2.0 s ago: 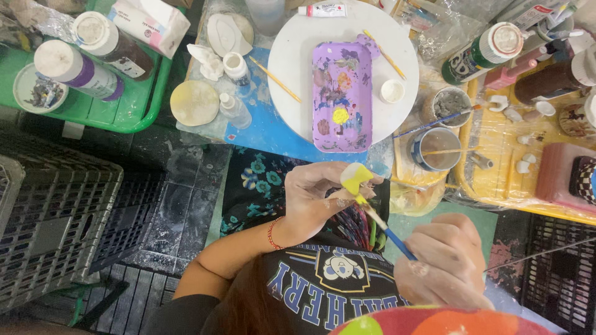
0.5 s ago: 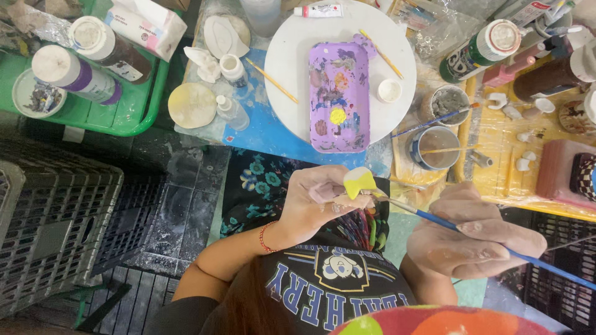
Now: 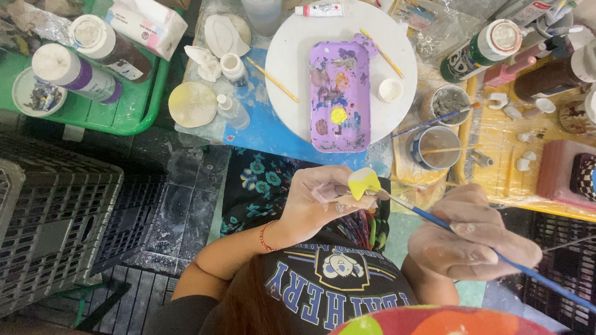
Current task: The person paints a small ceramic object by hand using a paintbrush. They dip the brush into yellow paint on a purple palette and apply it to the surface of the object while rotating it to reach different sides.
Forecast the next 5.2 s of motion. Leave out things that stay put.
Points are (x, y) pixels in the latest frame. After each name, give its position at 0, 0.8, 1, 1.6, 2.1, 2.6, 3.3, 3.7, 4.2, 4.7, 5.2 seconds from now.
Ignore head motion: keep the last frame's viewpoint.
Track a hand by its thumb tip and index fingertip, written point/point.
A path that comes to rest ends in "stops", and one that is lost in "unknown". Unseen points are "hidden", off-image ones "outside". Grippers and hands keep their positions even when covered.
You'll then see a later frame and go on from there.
small white and yellow ceramic piece: (362, 182) (365, 186) (367, 186) (365, 183) (365, 181) (365, 186) (367, 192) (368, 193) stops
blue-handled paintbrush: (456, 232) (456, 244) (456, 244) (446, 250) (465, 250) (466, 238) (474, 227) (485, 221) (476, 235) (473, 226) (474, 213)
right hand: (493, 248)/(490, 227) (487, 254)/(484, 230) (479, 254)/(483, 233) (472, 270)/(531, 264) (503, 271)/(511, 244) (513, 261)/(494, 233) (522, 235)/(494, 221) (527, 228)/(502, 213) (523, 247)/(514, 226) (526, 234)/(496, 220) (516, 221)/(491, 208)

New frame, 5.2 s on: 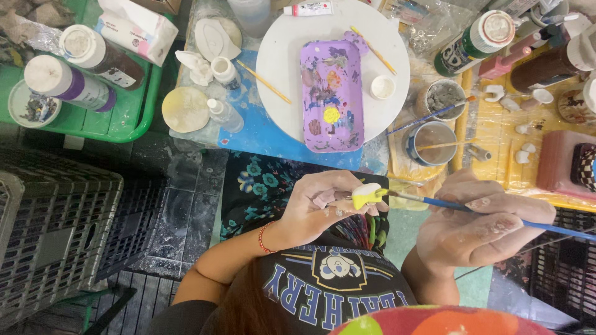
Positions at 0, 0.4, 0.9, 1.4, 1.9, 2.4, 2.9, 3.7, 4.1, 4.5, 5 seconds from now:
small white and yellow ceramic piece: (366, 195) (359, 203) (363, 238) (366, 246) (365, 244) (367, 210) (363, 209) (361, 197) (357, 196) (355, 206) (352, 220)
blue-handled paintbrush: (470, 208) (485, 198) (422, 184) (415, 184) (456, 190) (484, 198) (421, 247) (393, 251) (413, 253) (444, 229) (446, 200)
left hand: (356, 208)/(368, 196) (352, 203)/(357, 191) (355, 223)/(356, 225) (350, 233)/(360, 233) (355, 229)/(362, 230) (348, 213)/(353, 201) (346, 217)/(349, 203) (344, 208)/(346, 200) (342, 205)/(342, 197) (340, 214)/(341, 200) (337, 208)/(342, 201)
right hand: (512, 216)/(487, 203) (530, 196)/(490, 198) (455, 155)/(430, 175) (440, 157)/(419, 176) (491, 179)/(459, 192) (513, 196)/(482, 195) (422, 245)/(447, 262) (382, 245)/(409, 256) (409, 252)/(445, 261) (463, 241)/(467, 225) (456, 198)/(449, 200)

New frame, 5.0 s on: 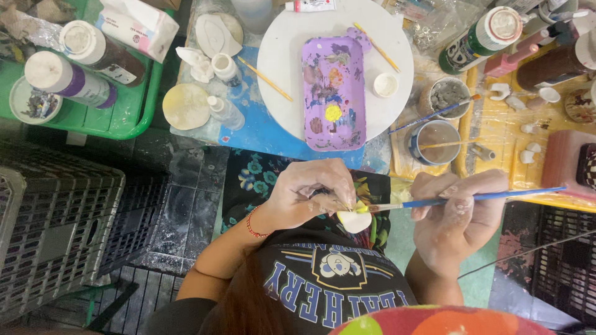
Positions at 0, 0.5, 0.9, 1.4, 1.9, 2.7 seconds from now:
blue-handled paintbrush: (452, 200) (466, 199) (452, 203) (466, 206) (464, 204) (463, 219)
right hand: (462, 198)/(455, 200) (484, 198)/(475, 197) (456, 201)/(456, 202) (472, 201)/(481, 194) (460, 200)/(471, 191) (468, 213)/(483, 203)

